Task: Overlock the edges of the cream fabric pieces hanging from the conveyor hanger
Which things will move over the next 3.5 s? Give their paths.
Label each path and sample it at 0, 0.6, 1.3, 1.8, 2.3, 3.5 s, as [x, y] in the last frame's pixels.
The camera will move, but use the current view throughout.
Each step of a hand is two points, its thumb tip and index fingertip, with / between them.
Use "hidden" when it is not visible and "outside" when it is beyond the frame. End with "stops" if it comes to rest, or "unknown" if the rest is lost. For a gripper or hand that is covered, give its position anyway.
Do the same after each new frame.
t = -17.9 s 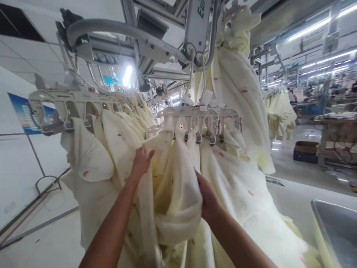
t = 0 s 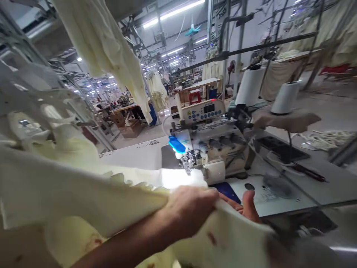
cream printed fabric piece: [123, 205] [132, 189] [132, 191] [134, 188] [131, 202] [138, 192]
left hand: [208, 202]/[207, 203] [189, 172]/[184, 181] [181, 171]/[176, 177] [188, 206]/[196, 201] [193, 223]/[200, 217] [179, 194]/[190, 178]
right hand: [250, 191]/[205, 195] [201, 187]/[198, 190] [198, 186]/[191, 179] [198, 203]/[199, 192] [200, 225]/[204, 239] [204, 190]/[200, 190]

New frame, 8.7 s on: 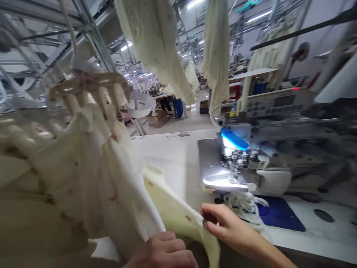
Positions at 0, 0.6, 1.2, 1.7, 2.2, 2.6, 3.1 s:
cream printed fabric piece: [137, 197] [159, 180] [171, 176] [173, 176] [176, 177] [184, 174] [179, 179]
right hand: [207, 217]/[204, 221] [259, 183]/[263, 171] [249, 187]/[245, 182] [251, 210]/[240, 193] [258, 207]/[237, 179] [256, 198]/[246, 174] [239, 209]/[241, 208]

